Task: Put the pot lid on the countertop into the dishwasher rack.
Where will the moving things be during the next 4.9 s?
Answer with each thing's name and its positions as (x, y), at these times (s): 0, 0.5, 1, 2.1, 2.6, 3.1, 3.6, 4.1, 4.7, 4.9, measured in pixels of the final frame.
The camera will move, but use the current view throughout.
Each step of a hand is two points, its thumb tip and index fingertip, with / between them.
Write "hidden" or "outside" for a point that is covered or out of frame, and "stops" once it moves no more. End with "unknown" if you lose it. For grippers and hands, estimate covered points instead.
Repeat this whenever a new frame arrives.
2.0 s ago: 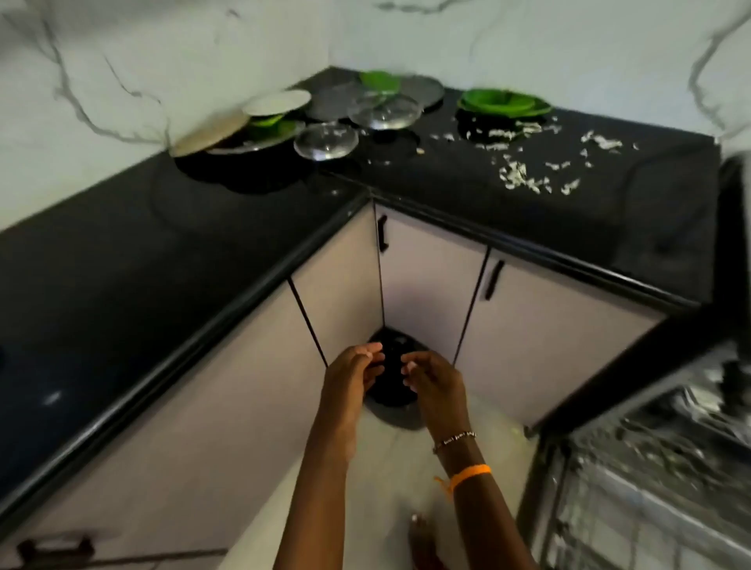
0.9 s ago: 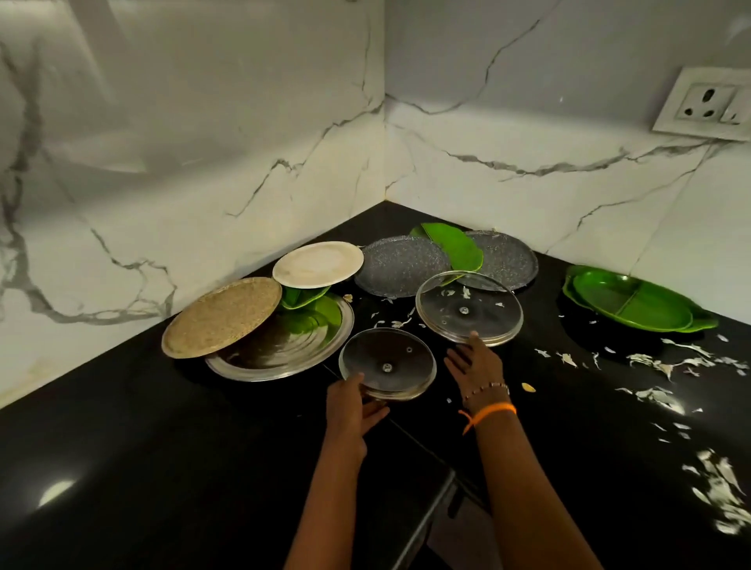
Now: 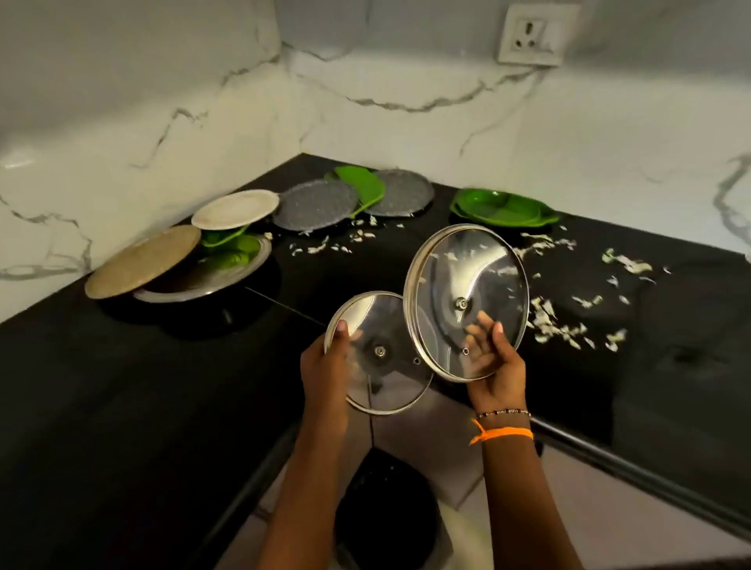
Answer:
small glass pot lid: (379, 353) outside outside outside outside outside outside outside outside outside
medium glass pot lid: (466, 303) outside outside outside outside outside stops
left hand: (340, 324)/(356, 331) (503, 560)/outside outside outside outside outside outside outside outside outside
right hand: (495, 323)/(479, 317) outside outside outside outside outside outside outside outside outside

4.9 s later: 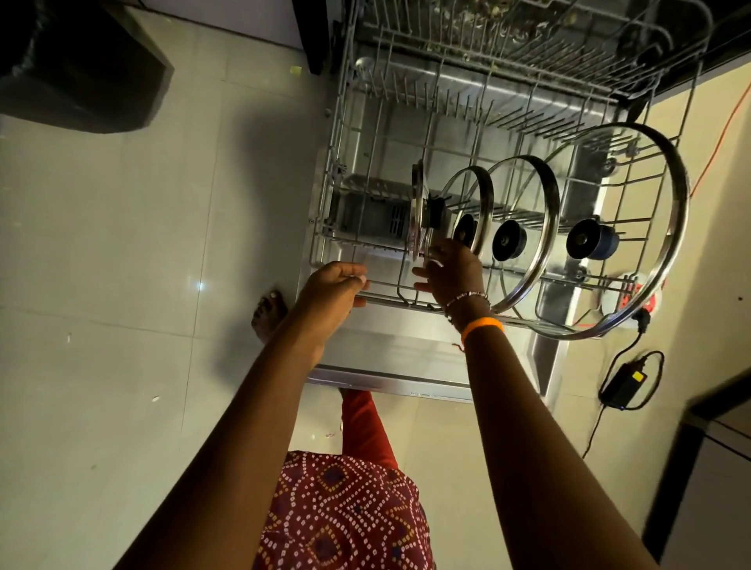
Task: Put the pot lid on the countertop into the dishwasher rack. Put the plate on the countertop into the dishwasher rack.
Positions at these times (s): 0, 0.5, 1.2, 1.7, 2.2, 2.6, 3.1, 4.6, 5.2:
left hand: (359, 275)/(370, 266) (253, 248)/(263, 229) unknown
right hand: (424, 265)/(429, 248) (308, 255)/(298, 242) unknown

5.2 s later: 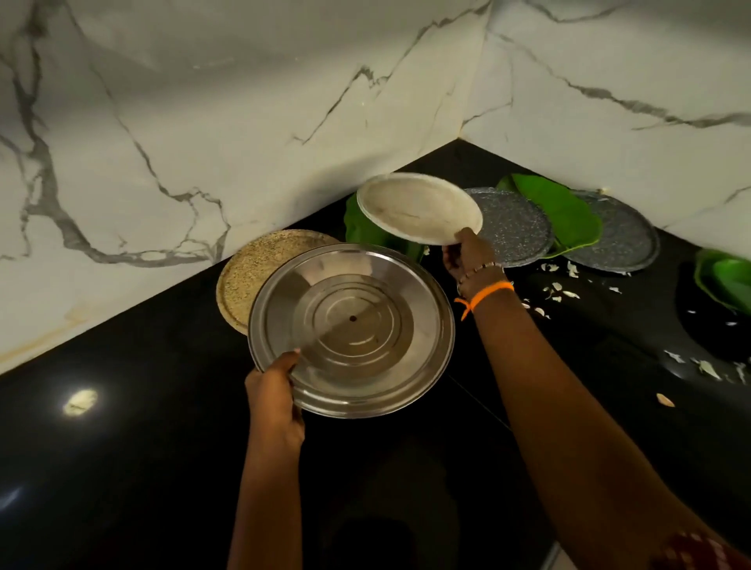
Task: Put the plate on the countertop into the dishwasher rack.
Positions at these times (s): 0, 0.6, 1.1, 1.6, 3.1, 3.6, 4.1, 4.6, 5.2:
large steel lid: (352, 328) (686, 522) outside hidden outside outside outside outside outside
small white plate: (419, 208) outside outside hidden outside stops
left hand: (301, 348)/(297, 341) (640, 497)/(598, 456) outside unknown
right hand: (454, 235)/(449, 233) outside unknown

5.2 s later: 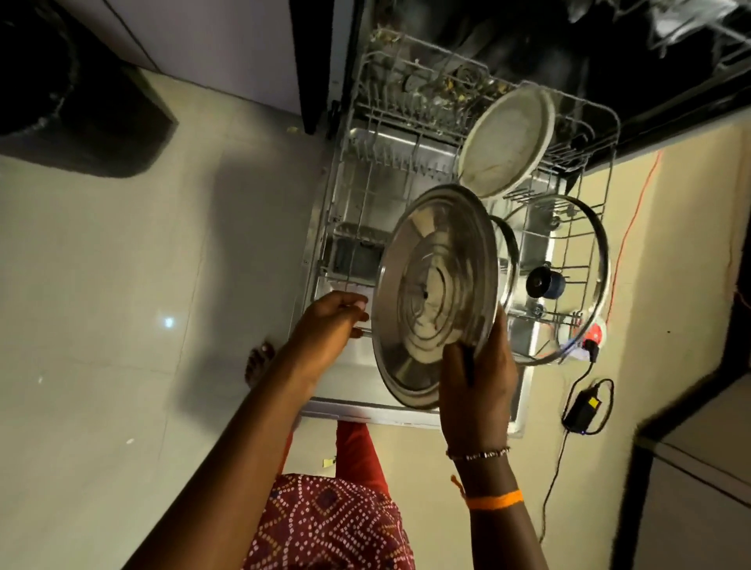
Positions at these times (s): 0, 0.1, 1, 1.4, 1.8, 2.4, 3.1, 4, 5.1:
large steel lid: (435, 295) (465, 309) outside (649, 320) (595, 299) (574, 293) stops
left hand: (361, 299)/(373, 294) (374, 312)/(387, 305) (626, 367)/(653, 362) (614, 341)/(617, 336) (600, 331)/(598, 328) (571, 337)/(575, 328) outside unknown
right hand: (452, 341)/(481, 286) (481, 363)/(511, 314) outside (678, 345)/(695, 316) (615, 325)/(630, 292) (633, 343)/(627, 331) outside unknown

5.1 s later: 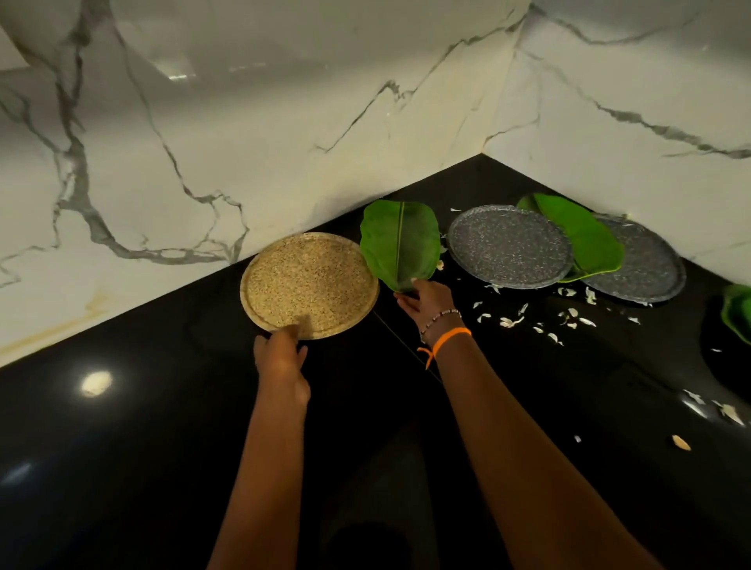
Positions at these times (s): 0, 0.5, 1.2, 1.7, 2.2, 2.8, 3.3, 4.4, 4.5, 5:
tan speckled plate: (309, 284) (346, 267) outside hidden hidden outside outside outside outside hidden
green leaf-shaped plate: (400, 243) (447, 274) hidden hidden hidden outside outside outside stops
left hand: (300, 329)/(282, 323) (353, 304)/(349, 288) outside unknown
right hand: (408, 282)/(407, 279) (450, 346)/(448, 330) outside unknown

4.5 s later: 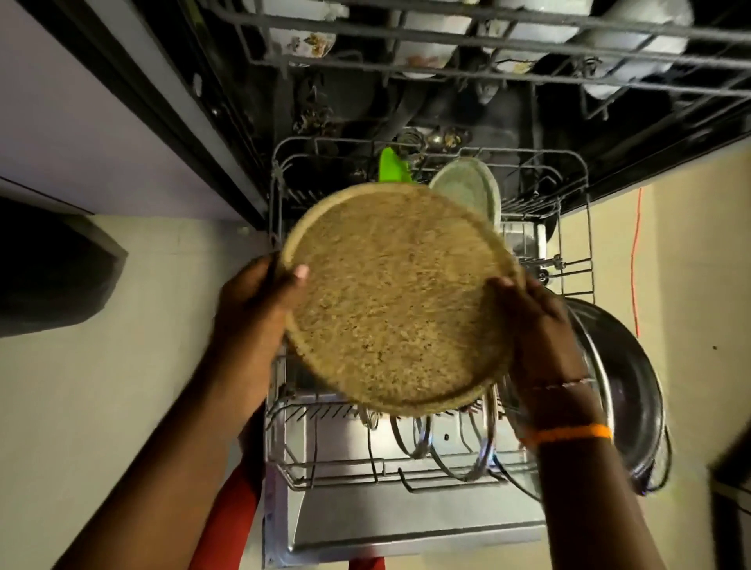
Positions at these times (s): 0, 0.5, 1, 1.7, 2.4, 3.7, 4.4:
tan speckled plate: (401, 297) (681, 226) (567, 208) (541, 217) (541, 217) hidden hidden
left hand: (312, 265)/(318, 258) (488, 293)/(502, 296) (487, 276)/(498, 280) (436, 285)/(453, 283) (49, 279)/(76, 265) unknown
right hand: (490, 280)/(482, 273) (725, 260)/(727, 234) (606, 222)/(613, 200) (556, 268)/(567, 238) (147, 324)/(118, 284) unknown

